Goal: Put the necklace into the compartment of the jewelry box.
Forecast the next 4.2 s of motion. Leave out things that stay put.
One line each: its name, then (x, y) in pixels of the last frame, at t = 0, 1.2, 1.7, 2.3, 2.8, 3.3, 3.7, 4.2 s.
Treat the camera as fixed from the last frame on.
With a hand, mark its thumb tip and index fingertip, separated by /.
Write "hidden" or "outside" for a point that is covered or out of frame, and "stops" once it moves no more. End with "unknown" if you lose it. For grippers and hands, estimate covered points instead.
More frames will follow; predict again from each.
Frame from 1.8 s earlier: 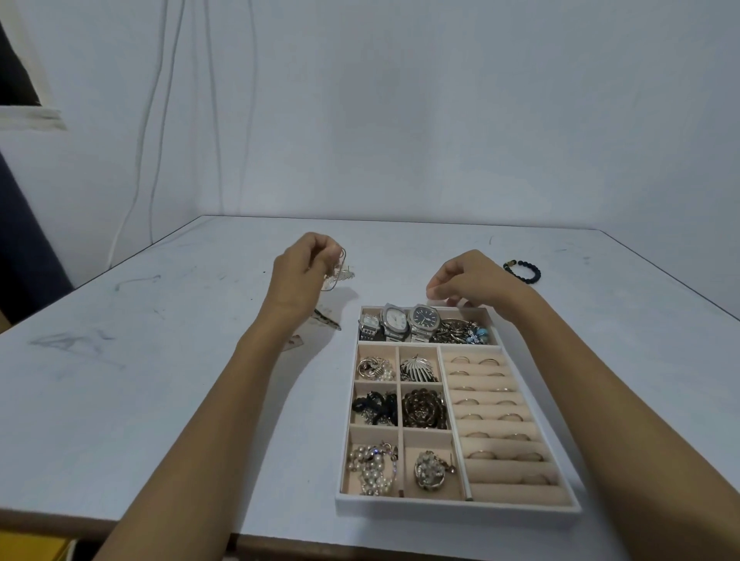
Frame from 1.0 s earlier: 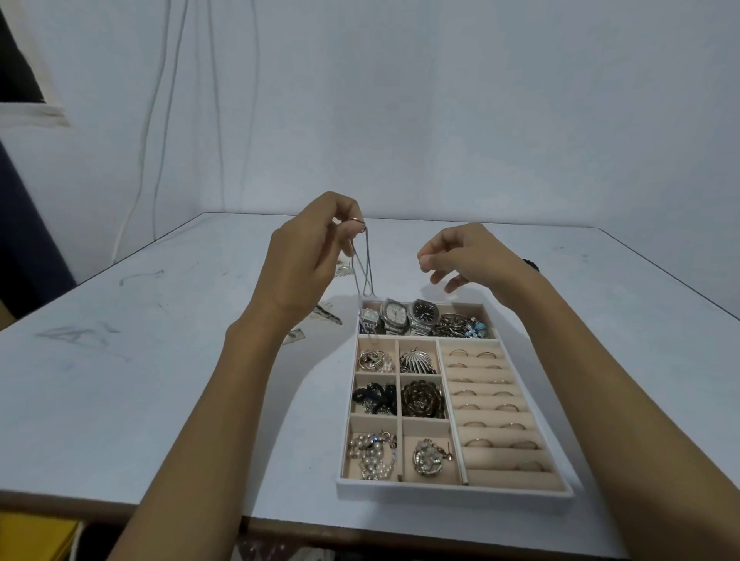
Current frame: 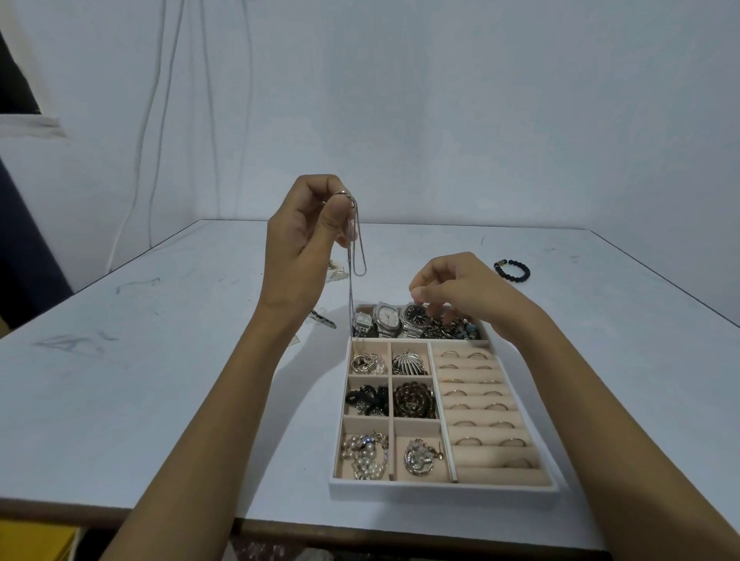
thin chain necklace: (354, 264) (366, 332) (371, 351) (370, 361) stops
left hand: (344, 193)/(349, 199) (371, 288)/(369, 294) (385, 328)/(382, 328) (383, 347)/(372, 348) (355, 296)/(355, 300) (324, 315)/(316, 310) (326, 313)/(317, 294) (326, 313)/(318, 295)
right hand: (415, 293)/(413, 293) (438, 276)/(436, 273) (438, 275)/(435, 273) (435, 281)/(432, 278) (432, 286)/(432, 282) (406, 331)/(403, 326) (426, 440)/(411, 427) (409, 333)/(397, 328)

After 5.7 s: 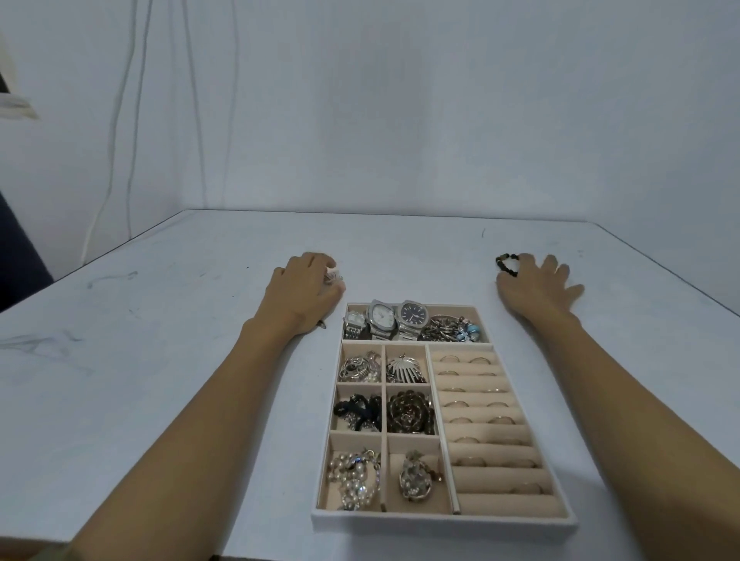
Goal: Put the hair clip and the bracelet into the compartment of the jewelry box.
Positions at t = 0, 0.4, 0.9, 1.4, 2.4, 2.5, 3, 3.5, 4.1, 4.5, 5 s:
silver shell-shaped hair clip: (332, 275) (330, 276) (317, 284) (332, 288) (436, 473) (437, 485) (418, 498) (420, 496) (412, 485) stops
black beaded bracelet: (509, 264) (488, 269) (476, 281) (473, 270) (439, 263) (439, 263) (438, 265) (435, 270) (417, 272) (379, 348) (367, 450)
left hand: (337, 279)/(332, 264) (336, 277)/(334, 278) (339, 288)/(328, 278) (354, 273)/(343, 273) (435, 430)/(437, 416) (436, 448)/(435, 432) (421, 462)/(427, 446) (422, 466)/(430, 436) (331, 318)/(332, 302) (326, 332)/(322, 312) (327, 332)/(322, 312)
right hand: (510, 278)/(522, 266) (506, 276)/(504, 270) (505, 290)/(501, 290) (490, 273)/(495, 280) (435, 254)/(423, 235) (436, 254)/(424, 235) (434, 256)/(424, 238) (429, 263)/(418, 241) (410, 289)/(394, 243) (376, 375)/(358, 332) (357, 463)/(328, 443)

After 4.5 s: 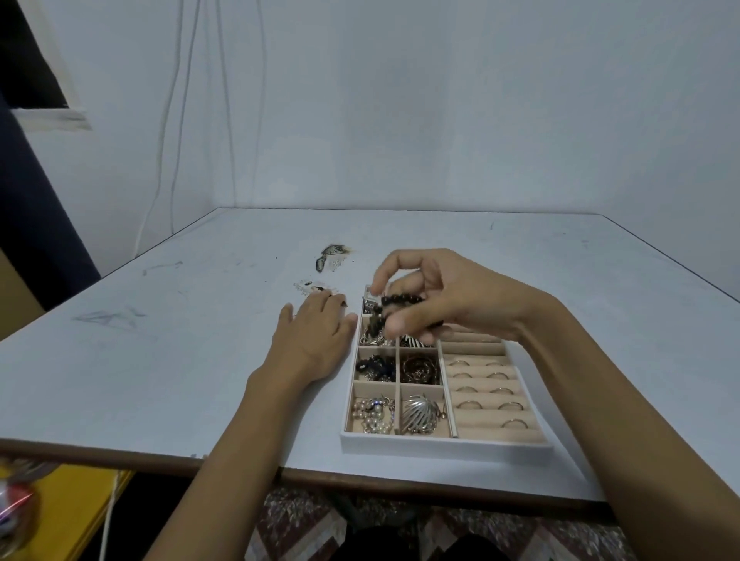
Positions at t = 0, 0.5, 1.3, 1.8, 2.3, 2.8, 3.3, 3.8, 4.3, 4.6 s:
black beaded bracelet: (393, 310) (384, 391) (372, 395) (371, 401) (370, 413) (365, 411) (369, 407) stops
white compartment jewelry box: (436, 365) (436, 365) (436, 365) (436, 365) (436, 365) (436, 365) (436, 365) (436, 365) (435, 364) (428, 334)
left hand: (348, 309)/(344, 293) (348, 309)/(344, 293) (351, 312)/(343, 294) (351, 324)/(343, 294) (350, 310)/(345, 293) (351, 320)/(343, 292) (343, 300)/(350, 288) (375, 285)/(371, 273) (378, 301)/(373, 272) (375, 273)/(371, 247)
right hand: (391, 330)/(376, 298) (376, 399)/(352, 386) (379, 378)/(370, 363) (371, 426)/(356, 393) (372, 412)/(349, 398) (361, 418)/(348, 394) (368, 287)/(366, 281) (464, 268)/(476, 259) (485, 295)/(492, 274) (479, 262)/(484, 247)

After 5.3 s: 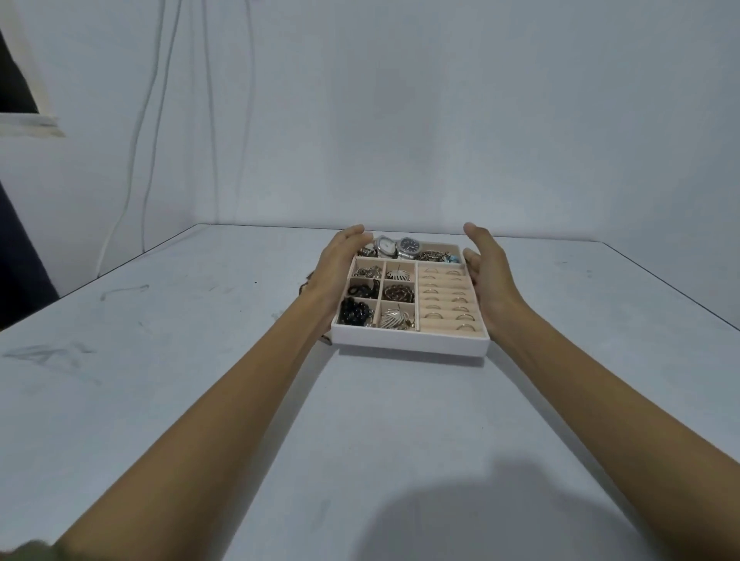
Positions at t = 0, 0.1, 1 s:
left hand: (376, 234)/(373, 225) (369, 237)/(366, 229) (353, 256)/(350, 250)
right hand: (462, 221)/(460, 234) (459, 225)/(459, 237) (453, 249)/(462, 249)

